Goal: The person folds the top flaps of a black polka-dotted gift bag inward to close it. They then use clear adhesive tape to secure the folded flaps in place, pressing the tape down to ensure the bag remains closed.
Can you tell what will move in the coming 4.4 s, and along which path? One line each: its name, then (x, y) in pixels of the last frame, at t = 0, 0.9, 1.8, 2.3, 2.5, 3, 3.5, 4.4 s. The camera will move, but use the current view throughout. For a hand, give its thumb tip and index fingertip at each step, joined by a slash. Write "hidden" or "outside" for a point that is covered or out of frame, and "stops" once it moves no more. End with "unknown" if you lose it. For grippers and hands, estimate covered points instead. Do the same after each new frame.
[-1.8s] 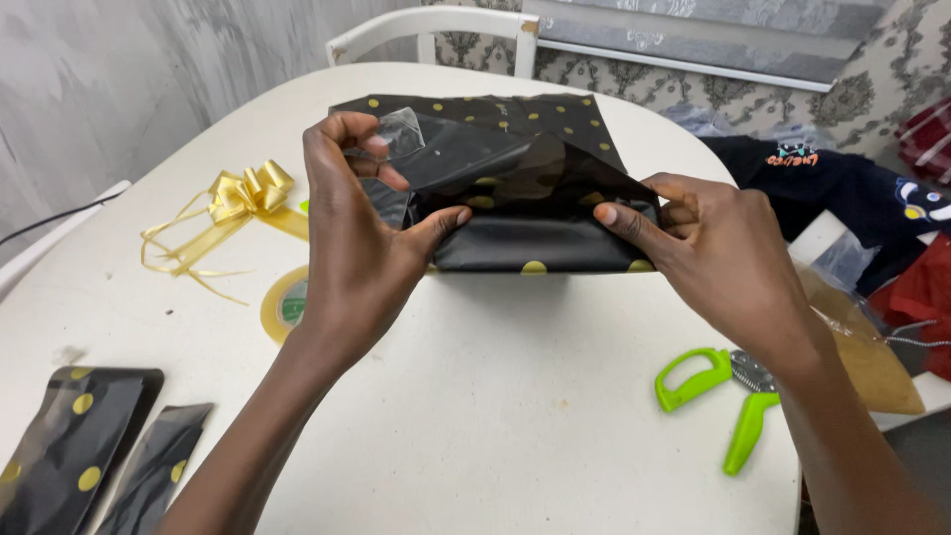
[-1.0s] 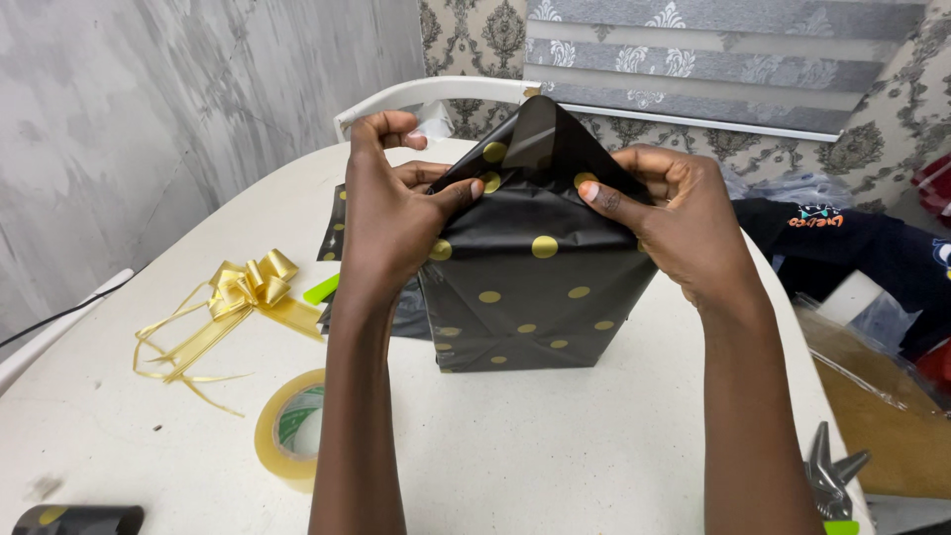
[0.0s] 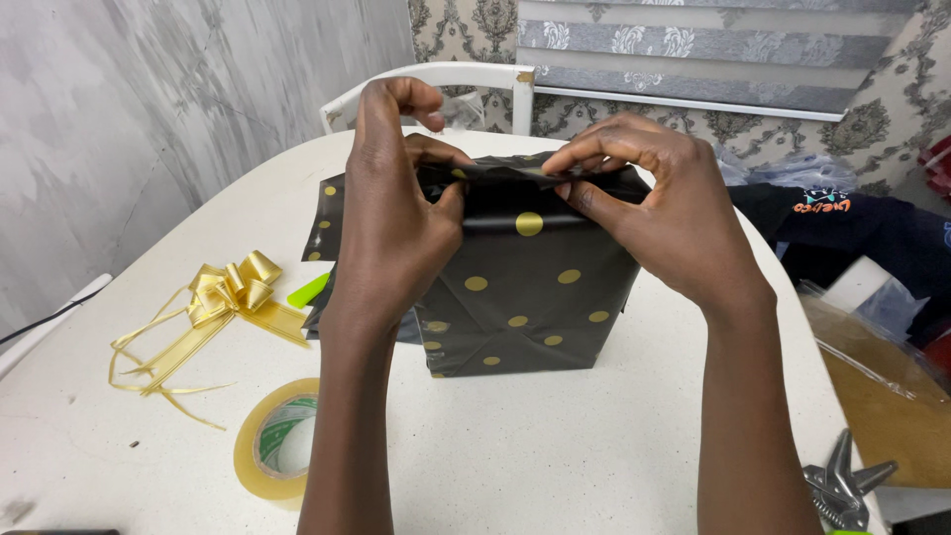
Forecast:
piece of clear adhesive tape: (459, 111) (479, 126) (488, 130) (493, 140) (491, 145) (460, 132) (446, 123) (459, 123)
left hand: (455, 194)/(436, 102) (466, 211)/(457, 121) (469, 212)/(462, 123) (471, 218)/(463, 120) (470, 223)/(462, 140) (463, 193)/(433, 135) (458, 187)/(424, 128) (455, 186)/(431, 123)
right hand: (564, 195)/(550, 169) (569, 202)/(558, 181) (550, 161)/(562, 149) (565, 163)/(578, 148) (560, 171)/(562, 156) (556, 189)/(564, 161) (555, 184)/(558, 153) (566, 179)/(567, 176)

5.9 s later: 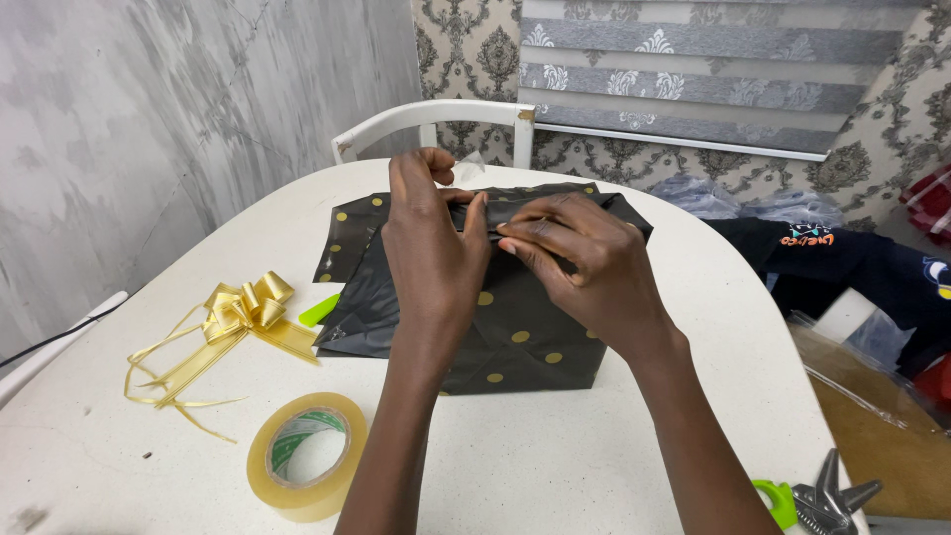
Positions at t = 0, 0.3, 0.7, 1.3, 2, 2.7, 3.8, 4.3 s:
piece of clear adhesive tape: (470, 163) (464, 170) (465, 170) (466, 169) (435, 142) (422, 160) (516, 203) (514, 195)
left hand: (479, 196)/(445, 166) (466, 201)/(441, 168) (467, 203)/(443, 171) (468, 205)/(441, 168) (431, 172)/(416, 143) (437, 206)/(399, 166) (498, 200)/(495, 201) (499, 181)/(492, 183)
right hand: (513, 250)/(513, 231) (600, 196)/(586, 191) (643, 184)/(600, 197) (569, 206)/(565, 201) (554, 255)/(548, 223) (556, 255)/(549, 229) (549, 257)/(545, 225) (545, 263)/(542, 222)

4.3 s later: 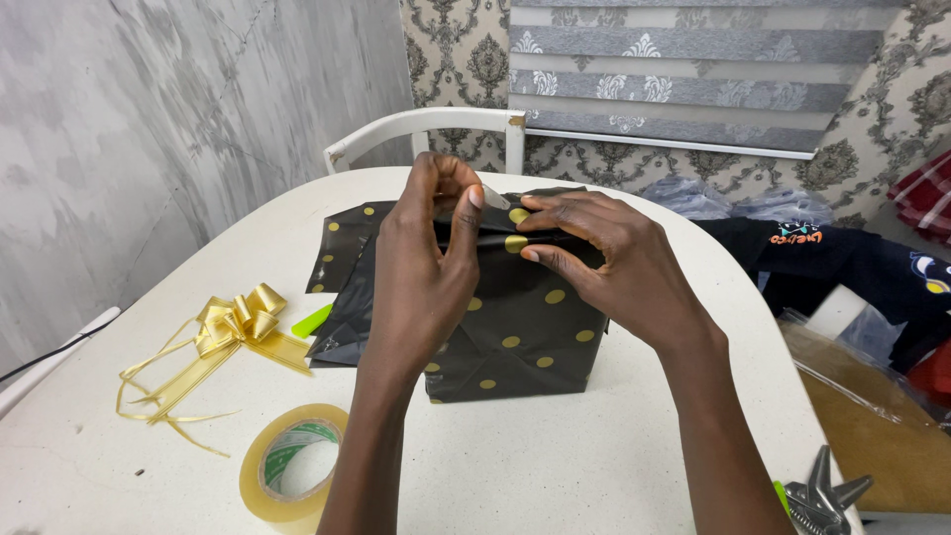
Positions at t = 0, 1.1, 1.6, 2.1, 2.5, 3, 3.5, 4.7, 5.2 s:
piece of clear adhesive tape: (495, 199) (501, 209) (514, 231) (508, 230) (510, 233) (511, 234) (512, 233) (509, 234) (500, 232)
left hand: (479, 186)/(472, 188) (490, 205)/(483, 211) (500, 220)/(503, 215) (491, 226)/(490, 221) (491, 221)/(490, 221) (496, 221)/(491, 219) (497, 219)/(489, 215) (494, 220)/(479, 216) (514, 258)/(478, 189)
right hand: (529, 266)/(525, 225) (524, 260)/(514, 224) (527, 263)/(524, 221) (526, 263)/(520, 223) (516, 280)/(519, 227) (527, 240)/(526, 222) stops

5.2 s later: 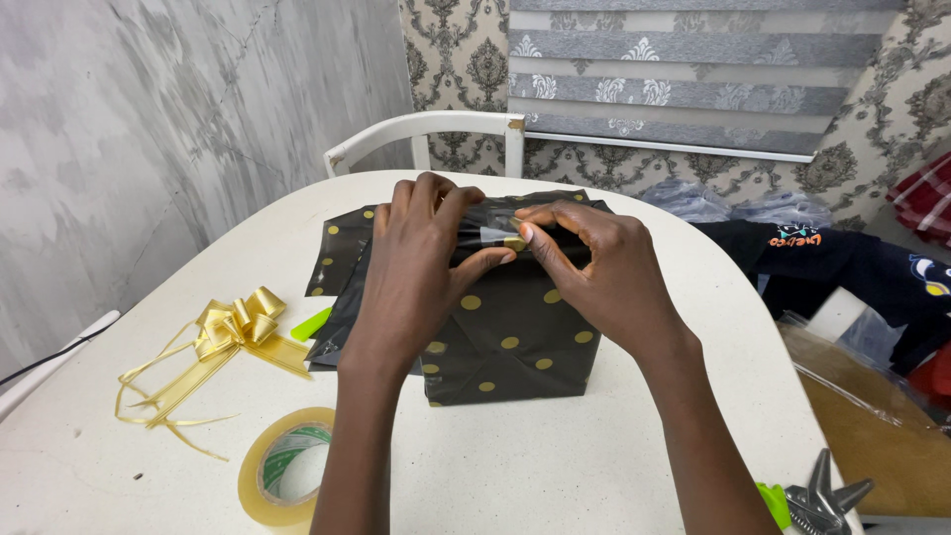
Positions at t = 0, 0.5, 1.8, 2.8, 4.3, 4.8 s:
left hand: (513, 261)/(477, 192) (496, 253)/(486, 223) (498, 229)/(479, 220) (488, 230)/(485, 221) (499, 263)/(493, 215) (493, 269)/(493, 226)
right hand: (527, 237)/(528, 222) (528, 237)/(531, 224) (534, 225)/(545, 214) (553, 239)/(524, 230) (539, 235)/(527, 214) (526, 266)/(521, 234)

